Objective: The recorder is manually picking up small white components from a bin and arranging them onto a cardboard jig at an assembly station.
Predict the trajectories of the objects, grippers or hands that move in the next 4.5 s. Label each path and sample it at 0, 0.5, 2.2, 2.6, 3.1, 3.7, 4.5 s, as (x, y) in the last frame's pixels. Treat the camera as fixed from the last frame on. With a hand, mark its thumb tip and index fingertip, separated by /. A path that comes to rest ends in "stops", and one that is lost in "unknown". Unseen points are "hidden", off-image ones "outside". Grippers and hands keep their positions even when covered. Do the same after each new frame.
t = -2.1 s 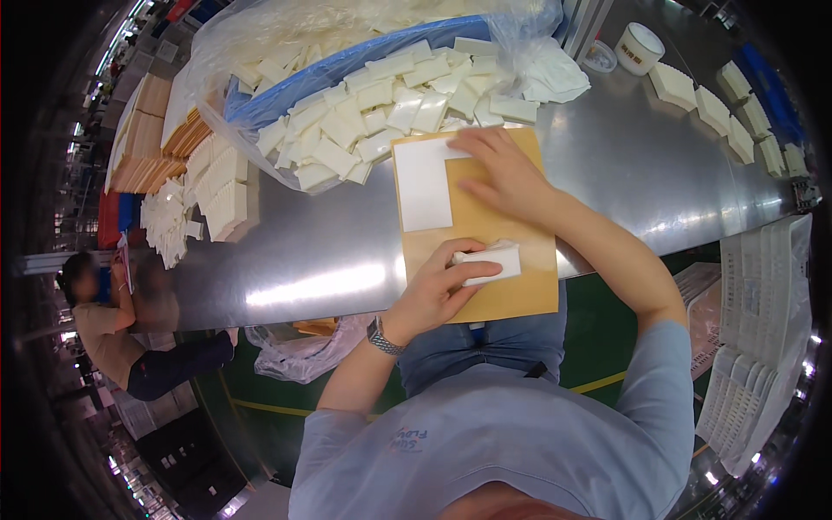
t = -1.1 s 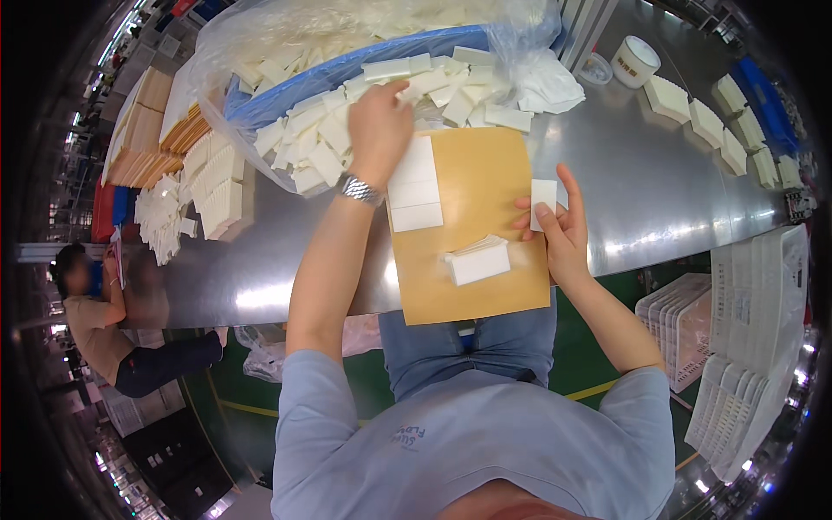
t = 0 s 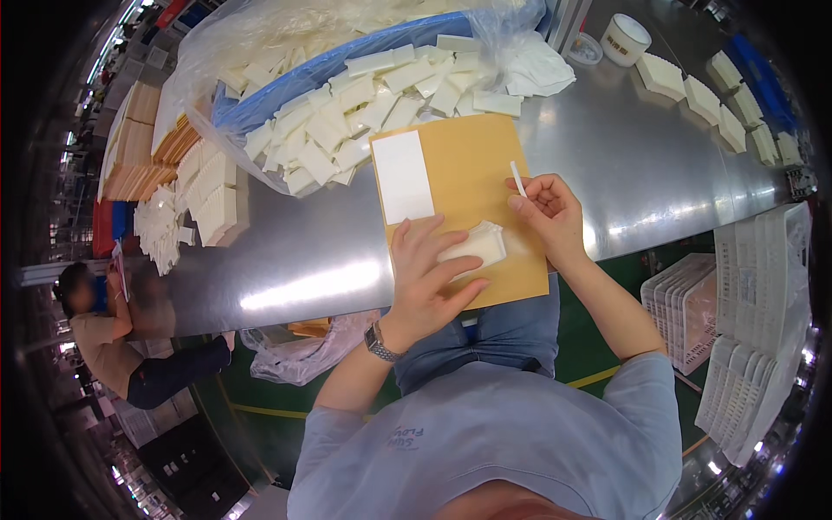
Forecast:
white adhesive label: (517, 181) (513, 185) (476, 249) (483, 257) (486, 249) (485, 249) hidden
white adhesive label: (410, 208) (410, 208) (410, 208) (410, 214) (475, 128) (519, 169) (515, 167)
white rectangular piece: hidden hidden hidden hidden (290, 119) (300, 103) (478, 245)
left hand: (475, 278)/(474, 265) (473, 274)/(479, 260) (468, 273)/(475, 254) (473, 281)/(482, 260) (473, 282)/(474, 249) (318, 130)/(323, 120) (486, 270)/(490, 255)
right hand: (513, 201)/(526, 195) (520, 202)/(519, 188) (502, 258)/(495, 232) (437, 205)/(418, 199) (508, 129)/(495, 124) (531, 184)/(539, 191) (522, 190)/(523, 189)

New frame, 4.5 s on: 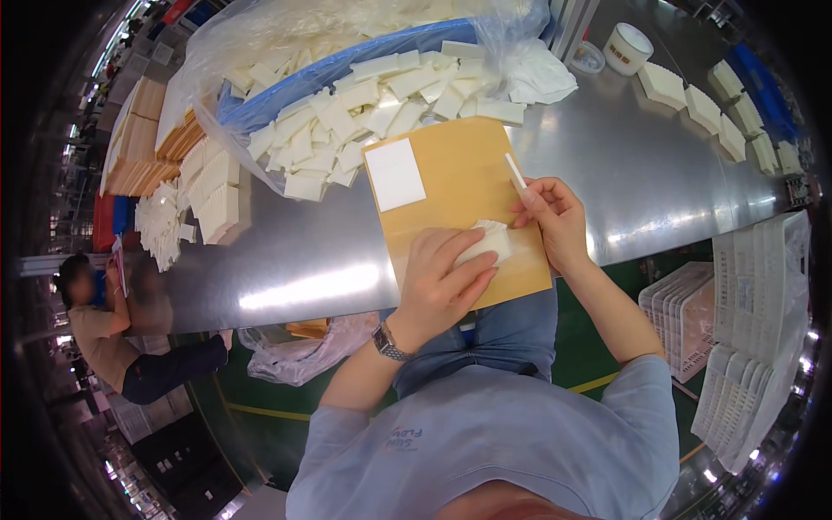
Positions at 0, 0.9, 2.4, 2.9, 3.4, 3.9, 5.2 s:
white adhesive label: (516, 173) (476, 257) (472, 252) (476, 253) (476, 253) hidden hidden
white adhesive label: (402, 194) (402, 194) (392, 192) (502, 158) (525, 174) (517, 172) (477, 253)
white rectangular piece: hidden hidden hidden hidden (350, 127) (467, 253) hidden
left hand: (485, 274)/(490, 259) (469, 276)/(452, 237) (466, 276)/(472, 256) (400, 219)/(398, 205) (339, 135)/(339, 128) (453, 274)/(462, 253) (467, 274)/(454, 236)
right hand: (523, 196)/(524, 195) (499, 270)/(488, 243) (399, 170)/(395, 169) (522, 168)/(520, 166) (537, 189)/(544, 198) (524, 191)/(527, 193) (493, 265)/(489, 234)

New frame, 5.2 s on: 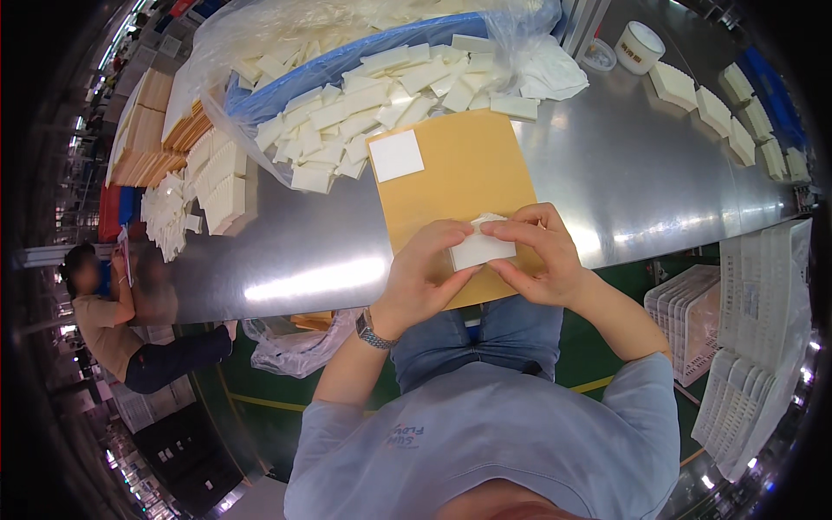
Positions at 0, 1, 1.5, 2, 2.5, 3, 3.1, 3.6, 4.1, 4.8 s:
white adhesive label: (399, 164) (399, 164) (434, 94) (501, 167) (505, 158) (503, 159) (505, 158) (507, 161) (484, 243) (475, 237)
white rectangular piece: hidden hidden hidden hidden (360, 83) (464, 265) (480, 257) (471, 244) hidden hidden
left hand: (473, 269)/(461, 231) (466, 271)/(479, 257) (469, 271)/(481, 256) (458, 263)/(457, 233) (356, 112)/(359, 92) (458, 264)/(457, 254) (474, 262)/(476, 252) (459, 260)/(481, 249) (467, 260)/(451, 218) (468, 262)/(461, 241)
right hand: (499, 262)/(497, 230) (479, 203)/(464, 193) (451, 97)/(443, 99) (514, 181)/(520, 180) (517, 171)/(520, 178) (518, 170)/(523, 177) (518, 172)/(522, 180) (517, 178)/(526, 183) (501, 257)/(501, 230) (488, 255)/(490, 224)

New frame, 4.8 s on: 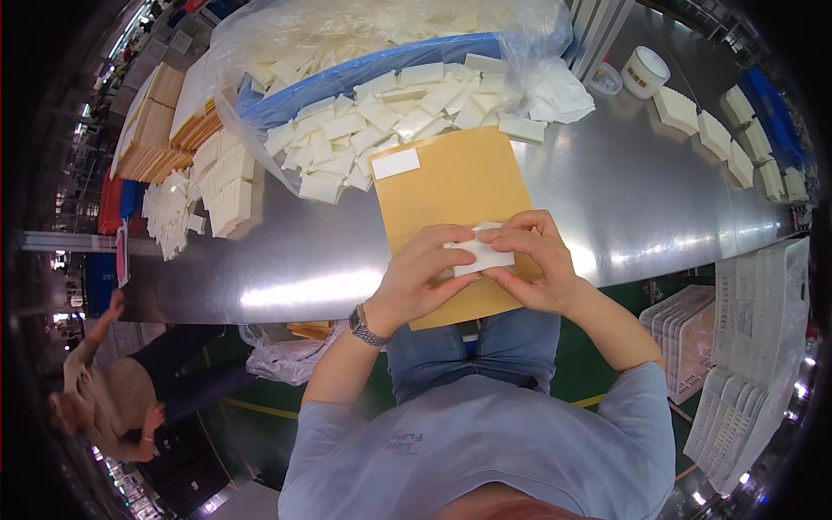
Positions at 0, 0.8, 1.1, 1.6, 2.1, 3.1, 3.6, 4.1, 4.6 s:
white adhesive label: (395, 162) (395, 162) (395, 162) (466, 113) (517, 197) (477, 205) (479, 197) (521, 189) (476, 249)
white rectangular piece: hidden hidden hidden hidden hidden (331, 132) (487, 272) (469, 249) hidden
left hand: (472, 278)/(468, 258) (463, 270)/(476, 251) (468, 276)/(479, 259) (470, 279)/(480, 262) (470, 281)/(485, 264) (332, 150)/(334, 137) (463, 295)/(482, 281) (455, 274)/(471, 261) (455, 272)/(438, 230)
right hand: (492, 273)/(497, 242) (487, 272)/(478, 225) (477, 209)/(452, 177) (485, 112)/(480, 108) (546, 200)/(544, 173) (499, 224)/(500, 193) (501, 212)/(498, 189) (542, 202)/(539, 187) (497, 263)/(508, 236)

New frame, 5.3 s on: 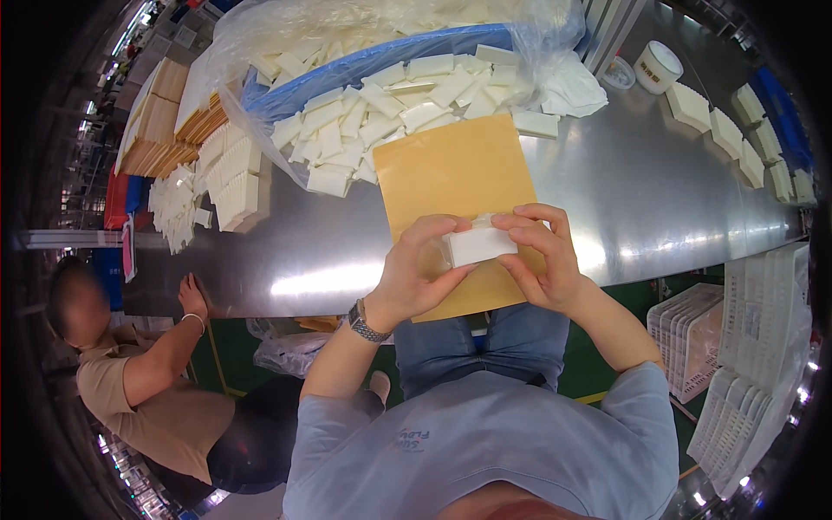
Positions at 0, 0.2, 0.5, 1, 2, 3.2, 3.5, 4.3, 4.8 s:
yellow backing sheet: (460, 211) (460, 211) (460, 211) (460, 211) (460, 211) (497, 206) (487, 222) (313, 317) hidden
stack of labeled white pieces: (480, 240) (481, 240) (479, 239) (474, 235) (459, 234) (693, 145) (702, 142) stops
full sheet of white labels: hidden hidden hidden hidden hidden hidden hidden (170, 105) (214, 72)
left hand: (465, 266)/(451, 222) (467, 265)/(461, 231) (465, 265)/(467, 252) (461, 262)/(463, 248) (448, 279)/(446, 242) (454, 321)/(459, 264) (433, 306)/(448, 273) (331, 313)/(313, 309) (326, 293)/(313, 279)
right hand: (501, 257)/(511, 233) (503, 257)/(509, 233) (504, 257)/(512, 216) (503, 249)/(505, 194) (502, 237)/(487, 221) (680, 155)/(713, 150) (690, 146)/(724, 146) (251, 121)/(235, 120) (250, 80)/(255, 76)

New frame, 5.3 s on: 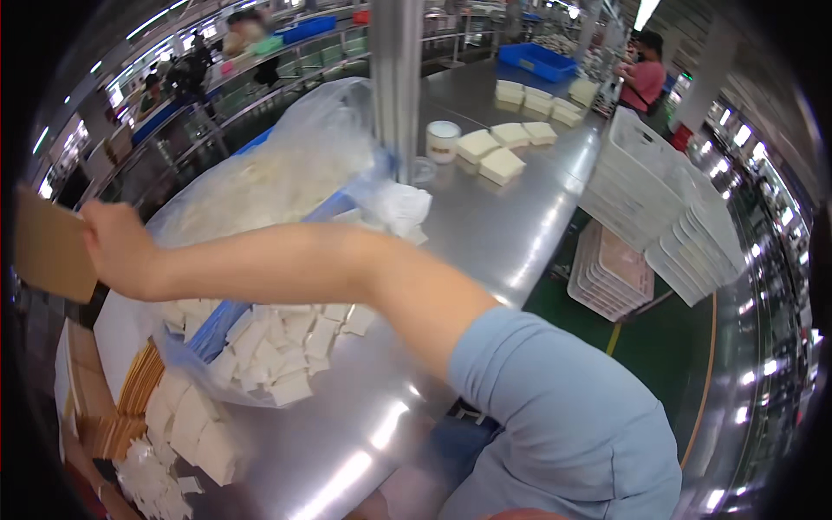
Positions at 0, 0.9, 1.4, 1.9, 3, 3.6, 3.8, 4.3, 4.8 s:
full sheet of white labels: (55, 247) (440, 349) (427, 380) (427, 363) (414, 375) (426, 383) stops
white rectangular piece: (377, 255) (377, 255) (377, 255) (377, 255) (377, 255) (377, 255) (377, 255) (345, 287) hidden
left hand: (182, 316)/(161, 289) (436, 396)/(406, 370) (427, 409)/(392, 380) (377, 374)/(348, 345) (302, 332)/(295, 327) (333, 329)/(330, 324) (333, 322)/(329, 316) (422, 384)/(395, 356) (417, 371)/(391, 347)
right hand: (114, 216)/(110, 204) (492, 360)/(477, 353) (350, 328)/(356, 318) (399, 334)/(393, 325) (385, 333)/(383, 328) (419, 332)/(408, 326) (418, 335)/(407, 329) (356, 290)/(354, 274) (292, 262)/(289, 257)

